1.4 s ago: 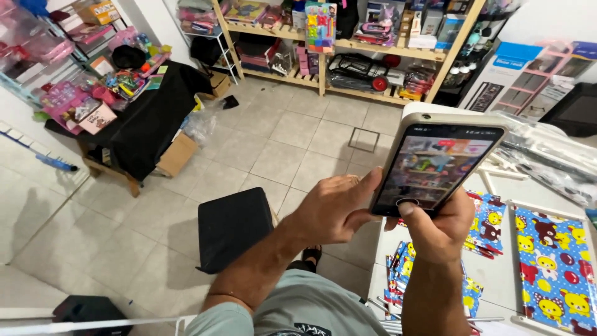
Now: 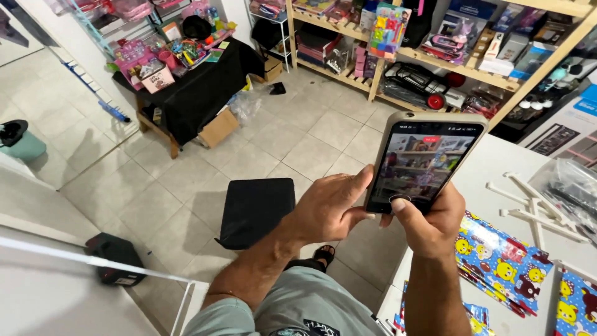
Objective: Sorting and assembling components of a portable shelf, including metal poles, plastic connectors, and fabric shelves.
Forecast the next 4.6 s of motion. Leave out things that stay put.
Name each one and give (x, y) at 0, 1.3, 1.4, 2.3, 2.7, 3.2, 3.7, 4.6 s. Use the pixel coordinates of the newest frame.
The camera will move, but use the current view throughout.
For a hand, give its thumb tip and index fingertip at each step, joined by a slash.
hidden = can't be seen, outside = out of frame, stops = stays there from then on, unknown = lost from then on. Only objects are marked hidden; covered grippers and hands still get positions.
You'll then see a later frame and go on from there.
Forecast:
smartphone in a beige case: (424, 166) (419, 151) (418, 148) (476, 114) (508, 160) outside (595, 313) outside
left hand: (372, 215)/(370, 171) (371, 195)/(368, 153) (372, 192)/(369, 150) (359, 186)/(373, 177) (343, 244)/(329, 243) (337, 251)/(327, 250) (341, 249)/(333, 243) (377, 240)/(379, 240)
right hand: (388, 202)/(398, 193) (390, 194)/(394, 170) (391, 190)/(395, 169) (431, 168)/(448, 155) (436, 207)/(464, 215) (472, 324)/outside outside outside

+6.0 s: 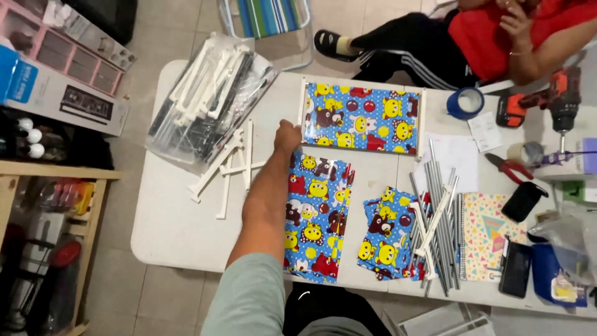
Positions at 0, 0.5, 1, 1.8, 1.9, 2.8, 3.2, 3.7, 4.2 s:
blue cartoon fabric shelf panel: (360, 119) (365, 108) (376, 243) outside outside outside outside outside outside
white plastic connector bar: (422, 124) (419, 120) (473, 240) outside outside (255, 316) (244, 328) outside outside
white plastic connector bar: (302, 110) (308, 92) (281, 230) outside outside outside outside outside outside
left hand: (301, 127)/(293, 128) (311, 117)/(307, 118) (274, 255)/(283, 251) outside outside outside outside outside outside

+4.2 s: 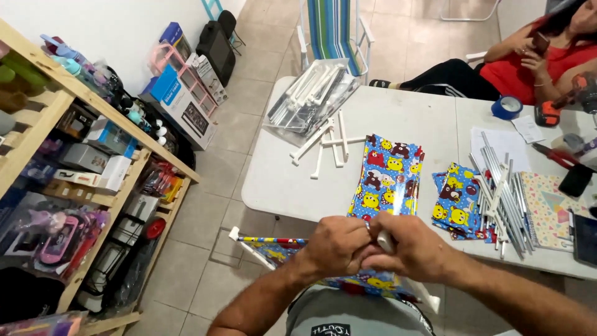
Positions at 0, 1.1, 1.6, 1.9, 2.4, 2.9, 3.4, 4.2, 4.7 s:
blue cartoon fabric shelf panel: (350, 278) (313, 209) (353, 214) (393, 208) (424, 196) (378, 192) (389, 187) (395, 183) (395, 183)
white plastic connector bar: (406, 273) (346, 140) stops
white plastic connector bar: (254, 252) (260, 244) (265, 232) (329, 212) (336, 195) (230, 307) (272, 313) (350, 140) (335, 142)
silver metal pole: hidden hidden hidden hidden hidden (316, 296) (354, 275) (396, 209) (410, 207)
silver metal pole: hidden hidden hidden hidden hidden (275, 233) (289, 228) (456, 138) (417, 121)
left hand: (382, 248)/(367, 249) (299, 195)/(297, 201) (353, 199)/(349, 196) (281, 168)/(285, 163) (339, 184)/(342, 190) (231, 297)/(235, 309) (267, 300)/(277, 308) (346, 170)/(339, 182) (332, 166)/(330, 182)
right hand: (367, 262)/(375, 242) (346, 148)/(350, 136) (370, 211)/(368, 181) (454, 198)/(450, 189) (509, 184)/(506, 186) (421, 138)/(420, 142) (391, 132)/(389, 133) (430, 215)/(448, 238) (426, 215)/(442, 217)

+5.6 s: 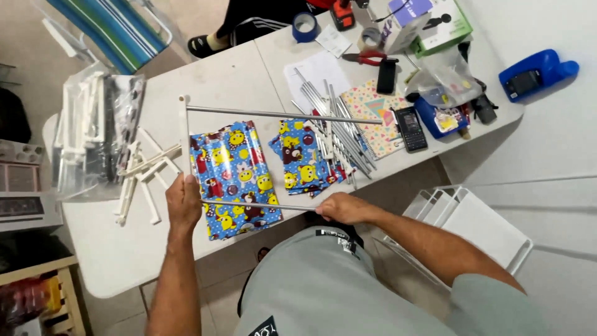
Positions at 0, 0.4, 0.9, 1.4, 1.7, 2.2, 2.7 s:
white plastic connector bar: (186, 154) (128, 160) (209, 178) (246, 157) (258, 150) (232, 183) (276, 198)
silver metal pole: (275, 206) (356, 127) hidden hidden hidden hidden hidden
silver metal pole: (285, 115) (180, 96) (289, 136) (319, 153) (332, 171) (353, 140) (357, 125)
left hand: (188, 176)/(197, 191) (142, 183)/(155, 190) (214, 198)/(221, 214) (252, 168)/(241, 154) (262, 156)/(255, 134) (205, 133)/(211, 131) (278, 190)/(284, 186)
right hand: (316, 209)/(327, 220) (370, 151)/(376, 158) (390, 114)/(383, 118) (354, 155)/(359, 169) (357, 174)/(374, 196) (367, 141)/(378, 145) (364, 148)/(365, 138)

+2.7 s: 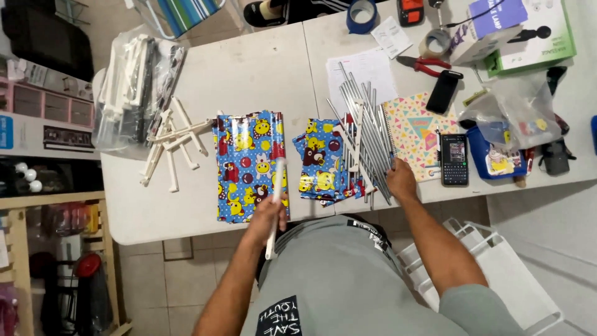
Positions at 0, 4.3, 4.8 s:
white plastic connector bar: (275, 207) (168, 146) (168, 146)

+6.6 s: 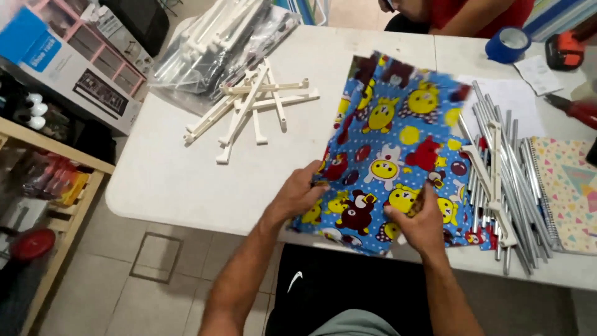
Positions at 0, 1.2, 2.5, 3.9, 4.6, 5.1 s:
blue cartoon fabric shelf panel: (387, 154) (389, 113) (355, 167) stops
large stack of cartoon fabric panels: (384, 156) (389, 116) (355, 169) stops
small stack of folded cartoon fabric: (452, 201) (452, 201) (433, 190) (463, 185) (461, 240) (396, 203)
left hand: (329, 185)/(329, 176) (351, 176)/(339, 154) (430, 166)/(416, 150) (454, 201)/(448, 173) (391, 254)/(393, 250) (361, 206)/(352, 189)
right hand: (384, 211)/(414, 186) (405, 189)/(421, 174) (431, 241)/(444, 238) (469, 195)/(489, 169) (514, 211)/(531, 216) (428, 215)/(444, 199)

